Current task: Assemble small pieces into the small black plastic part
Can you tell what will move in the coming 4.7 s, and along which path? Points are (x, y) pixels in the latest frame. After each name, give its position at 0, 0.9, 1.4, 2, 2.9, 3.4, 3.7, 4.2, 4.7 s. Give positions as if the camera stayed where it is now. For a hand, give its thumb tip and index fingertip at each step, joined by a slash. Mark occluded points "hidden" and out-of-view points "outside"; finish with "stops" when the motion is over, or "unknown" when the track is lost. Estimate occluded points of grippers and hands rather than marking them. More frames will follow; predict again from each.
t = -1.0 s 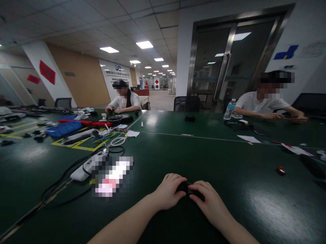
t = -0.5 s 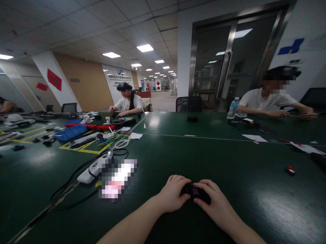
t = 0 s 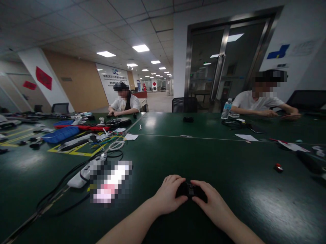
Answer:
small silver and dark piece: (192, 191) (191, 192) (190, 192) (191, 192) (191, 193) (191, 193) (191, 193) (191, 191) (199, 181)
right hand: (195, 198)/(190, 183) (194, 198)/(190, 187) (195, 199)/(190, 187) (193, 198)/(189, 188) (193, 198)/(189, 191) (193, 198)/(189, 191) (193, 198)/(189, 191) (193, 196)/(189, 189) (200, 185)/(198, 177)

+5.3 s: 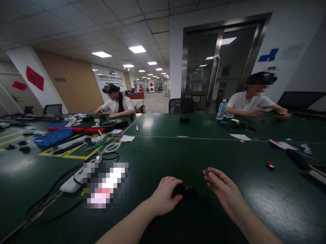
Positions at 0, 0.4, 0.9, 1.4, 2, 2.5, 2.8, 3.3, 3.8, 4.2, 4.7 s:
small silver and dark piece: (208, 171) (211, 172) (212, 171) (212, 171) (207, 172) (196, 179) (191, 188) (186, 193) stops
right hand: (210, 172)/(207, 169) (213, 170)/(209, 165) (215, 170)/(209, 167) (214, 169)/(209, 167) (210, 173)/(209, 168) (198, 183)/(196, 176) (193, 191)/(189, 184) (189, 197)/(184, 190) (190, 200)/(184, 188) (191, 199)/(184, 191) (191, 198)/(185, 188)

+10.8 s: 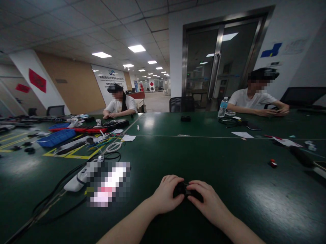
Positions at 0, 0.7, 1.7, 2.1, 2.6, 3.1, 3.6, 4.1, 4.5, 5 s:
small silver and dark piece: (188, 192) (188, 192) (188, 192) (188, 189) (198, 177) (206, 172) (211, 171) (212, 170) (212, 169) (207, 171)
right hand: (190, 198)/(186, 190) (190, 198)/(185, 190) (190, 197)/(186, 190) (190, 194)/(187, 187) (200, 181)/(197, 173) (209, 171)/(205, 166) (212, 171)/(211, 165) (212, 169)/(211, 167) (214, 169)/(212, 167) (209, 173)/(209, 169)

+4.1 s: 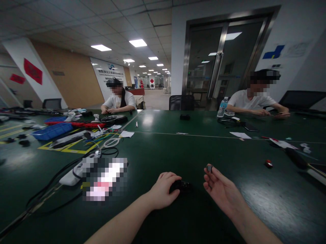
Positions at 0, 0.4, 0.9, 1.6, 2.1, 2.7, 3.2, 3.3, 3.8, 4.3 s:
small silver and dark piece: (209, 168) (209, 168) (205, 169) (188, 182) (184, 189) stops
right hand: (210, 168)/(209, 165) (212, 167)/(209, 166) (206, 171)/(207, 167) (189, 185)/(188, 178) (186, 193)/(182, 186) (187, 193)/(180, 188) (189, 195)/(182, 185) (189, 194)/(182, 187) (188, 194)/(183, 187) (188, 195)/(183, 190)

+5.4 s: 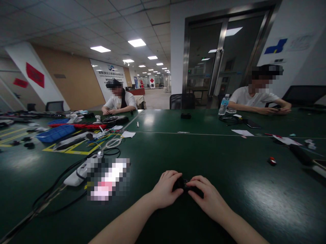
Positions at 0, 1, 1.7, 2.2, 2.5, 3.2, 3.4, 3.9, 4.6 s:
small silver and dark piece: (187, 186) (188, 186) (186, 188) (186, 188) (188, 185) (203, 170) (209, 167) (217, 165) (218, 165)
right hand: (191, 192)/(185, 187) (191, 191)/(187, 184) (189, 193)/(186, 187) (189, 193)/(186, 188) (189, 189)/(187, 184) (206, 170)/(202, 165) (213, 166)/(208, 161) (219, 163)/(213, 161) (219, 163)/(213, 160)

